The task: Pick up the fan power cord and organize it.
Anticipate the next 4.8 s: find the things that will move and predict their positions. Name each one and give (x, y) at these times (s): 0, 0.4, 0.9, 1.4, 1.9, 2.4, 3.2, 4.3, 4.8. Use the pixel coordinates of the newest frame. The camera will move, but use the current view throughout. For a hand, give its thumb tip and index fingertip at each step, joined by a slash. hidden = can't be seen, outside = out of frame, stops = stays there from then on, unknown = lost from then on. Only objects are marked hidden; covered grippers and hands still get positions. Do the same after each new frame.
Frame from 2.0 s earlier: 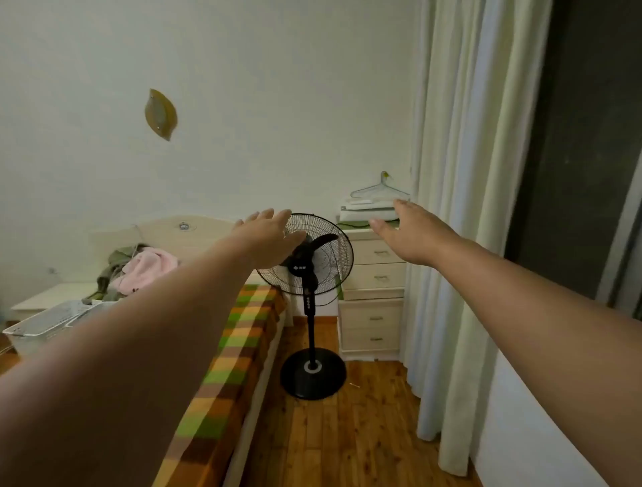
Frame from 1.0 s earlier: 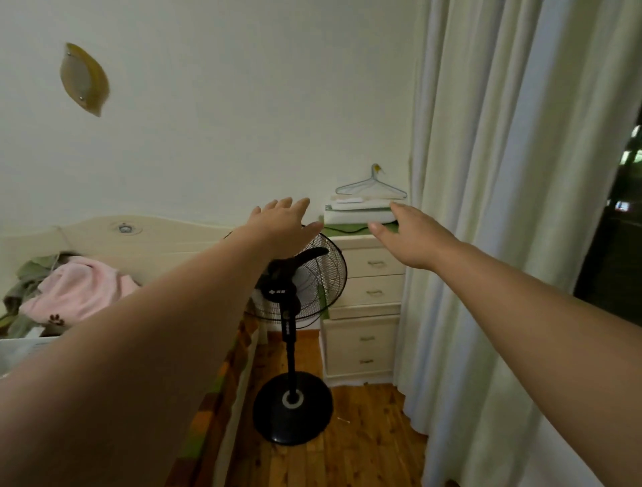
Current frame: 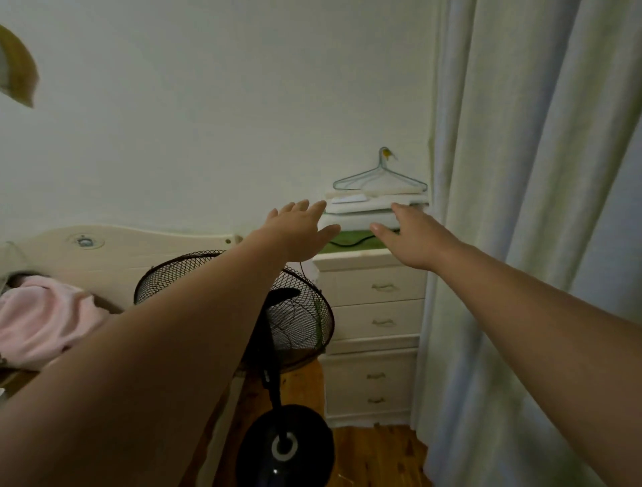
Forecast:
black power cord with plug: (349, 244) (349, 244) (349, 244) (349, 244) (349, 244) (360, 240) (347, 230) (310, 219) (307, 230)
left hand: (336, 225)/(321, 198) (353, 221)/(341, 202) (352, 206)/(343, 194) (354, 229)/(344, 222) (360, 243)/(350, 239) (356, 240)/(354, 242) (335, 232)/(337, 232) (311, 224)/(316, 224) (318, 221)/(318, 227)
right hand: (372, 222)/(391, 201) (383, 221)/(400, 206) (370, 208)/(385, 198) (365, 223)/(376, 216) (365, 237)/(369, 230) (366, 239)/(369, 235) (370, 236)/(369, 234) (333, 229)/(329, 229) (321, 234)/(319, 233)

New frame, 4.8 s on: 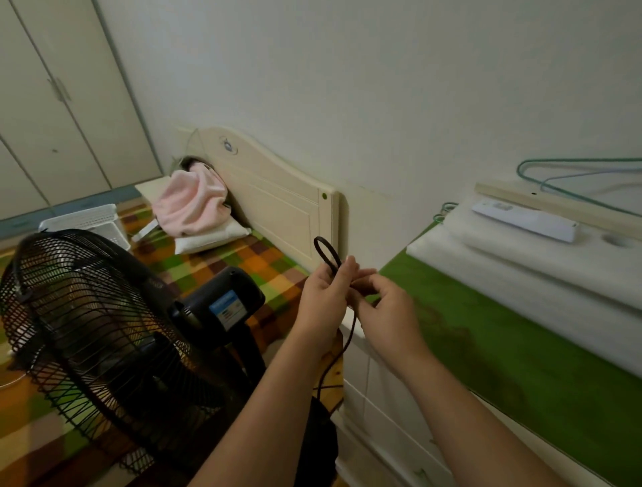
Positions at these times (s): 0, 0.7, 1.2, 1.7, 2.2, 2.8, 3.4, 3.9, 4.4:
black power cord with plug: (331, 261) (395, 220) (383, 258) (324, 281) (320, 279) (331, 279) (359, 236) (377, 227) (320, 258)
left hand: (350, 258)/(356, 266) (360, 278)/(371, 293) (314, 250)/(316, 267) (324, 243)/(310, 252) (319, 243)/(308, 248) (333, 245)/(320, 249) (328, 259)/(342, 256) (327, 297)/(331, 310) (267, 288)/(278, 300)
right hand: (347, 287)/(344, 282) (390, 220)/(379, 218) (386, 240)/(376, 246) (328, 280)/(317, 281) (316, 287)/(316, 263) (309, 292)/(319, 252) (349, 238)/(340, 226) (369, 224)/(360, 211) (309, 255)/(304, 252)

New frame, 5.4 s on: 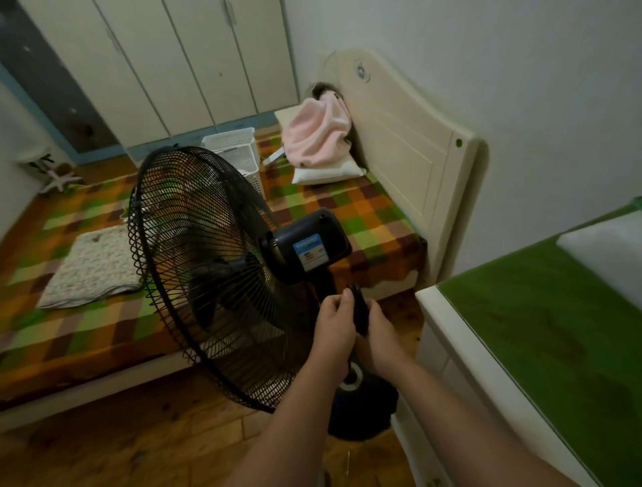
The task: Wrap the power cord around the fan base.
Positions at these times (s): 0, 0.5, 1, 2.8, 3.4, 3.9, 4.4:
black pedestal fan: (306, 286) (306, 286) (306, 286) (287, 292) (233, 305) (197, 323) (156, 352)
black power cord with plug: (359, 309) (350, 302) (328, 302) (286, 313) (230, 334) (202, 354) (176, 380)
left hand: (347, 290)/(358, 298) (355, 291)/(344, 292) (335, 293)/(322, 297) (287, 301)/(283, 302) (231, 321)/(235, 318) (207, 343)/(210, 340) (177, 371)/(181, 367)
right hand: (345, 326)/(342, 314) (344, 326)/(345, 306) (335, 306)/(326, 314) (291, 294)/(288, 274) (227, 310)/(228, 290) (184, 334)/(188, 313) (140, 363)/(144, 340)

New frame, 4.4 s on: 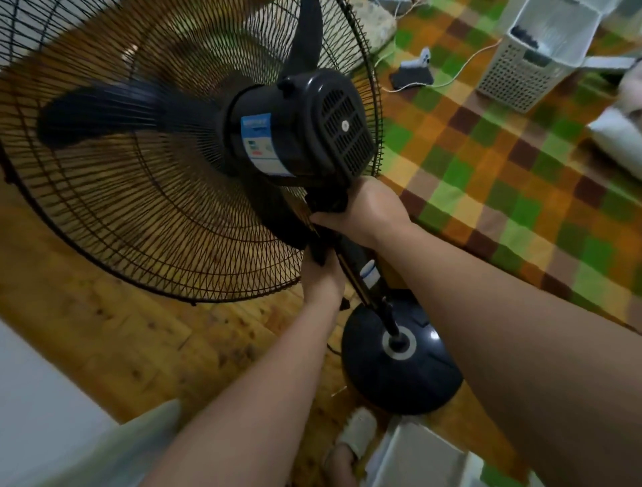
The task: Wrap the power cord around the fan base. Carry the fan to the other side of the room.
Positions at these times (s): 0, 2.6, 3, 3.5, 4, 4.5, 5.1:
black pedestal fan: (326, 206) (269, 179) (267, 187) (248, 193) (241, 207) (231, 200) (206, 190)
black power cord with plug: (319, 253) (276, 212) (298, 240) (291, 245) (283, 256) (281, 257) (272, 260)
left hand: (327, 246)/(332, 244) (307, 195)/(297, 208) (298, 191)/(291, 210) (281, 195)/(279, 211) (270, 207)/(270, 223) (260, 197)/(263, 221) (245, 185)/(259, 219)
right hand: (314, 213)/(332, 187) (287, 130)/(296, 149) (308, 198)/(307, 221) (306, 227)/(309, 238) (299, 237)/(306, 254) (292, 227)/(304, 253) (280, 216)/(300, 247)

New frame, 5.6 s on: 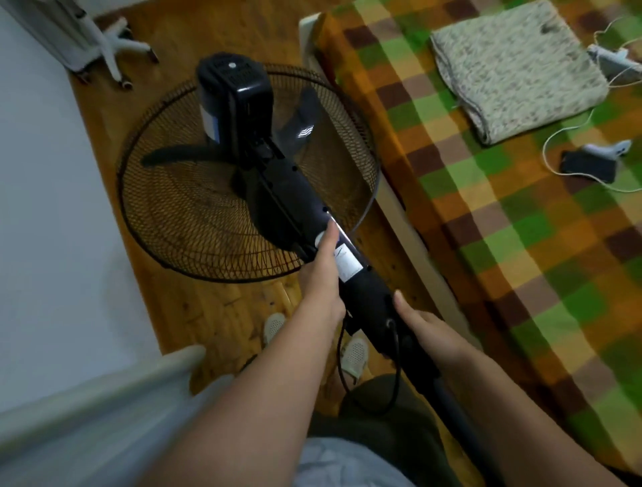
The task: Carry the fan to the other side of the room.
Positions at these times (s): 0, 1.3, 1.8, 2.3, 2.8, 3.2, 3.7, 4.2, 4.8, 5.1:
black pedestal fan: (298, 206) (160, 115) (171, 23) outside outside outside outside outside outside outside
black power cord with plug: (341, 356) (215, 252) (214, 145) (217, 73) (185, 13) outside outside outside outside outside
left hand: (342, 220)/(338, 248) (189, 121)/(216, 175) (199, 26)/(215, 86) outside/(220, 21) outside outside outside outside outside outside
right hand: (396, 293)/(381, 333) (259, 197)/(273, 245) (256, 91)/(280, 149) outside/(273, 85) outside/(230, 21) outside outside outside outside outside

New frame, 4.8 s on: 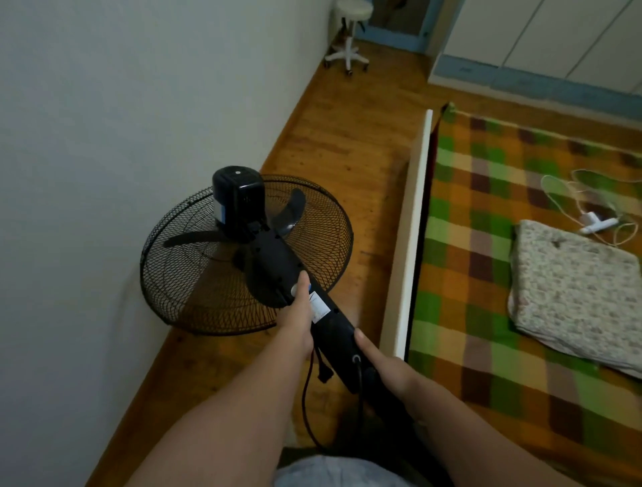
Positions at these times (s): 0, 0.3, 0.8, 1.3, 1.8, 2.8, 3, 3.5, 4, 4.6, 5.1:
black pedestal fan: (279, 263) (302, 224) (343, 146) (339, 88) (347, 57) (397, 14) (398, 3) outside outside outside outside
black power cord with plug: (308, 382) (310, 327) (333, 225) (319, 153) (322, 115) (372, 57) (373, 43) (391, 27) (435, 18) (461, 8) (483, 6)
left hand: (304, 271)/(296, 309) (327, 232)/(319, 265) (363, 155)/(355, 185) (353, 97)/(346, 128) (361, 66)/(352, 97) (405, 21)/(394, 50) (404, 9)/(392, 38) outside/(415, 25) outside/(458, 18) outside/(485, 13) outside/(509, 14)
right hand: (353, 332)/(352, 373) (357, 286)/(351, 330) (379, 193)/(364, 235) (358, 121)/(346, 153) (359, 85)/(342, 105) (404, 28)/(391, 54) (402, 16)/(388, 42) (421, 1)/(404, 21) outside/(449, 17) outside/(470, 6) outside/(489, 4)

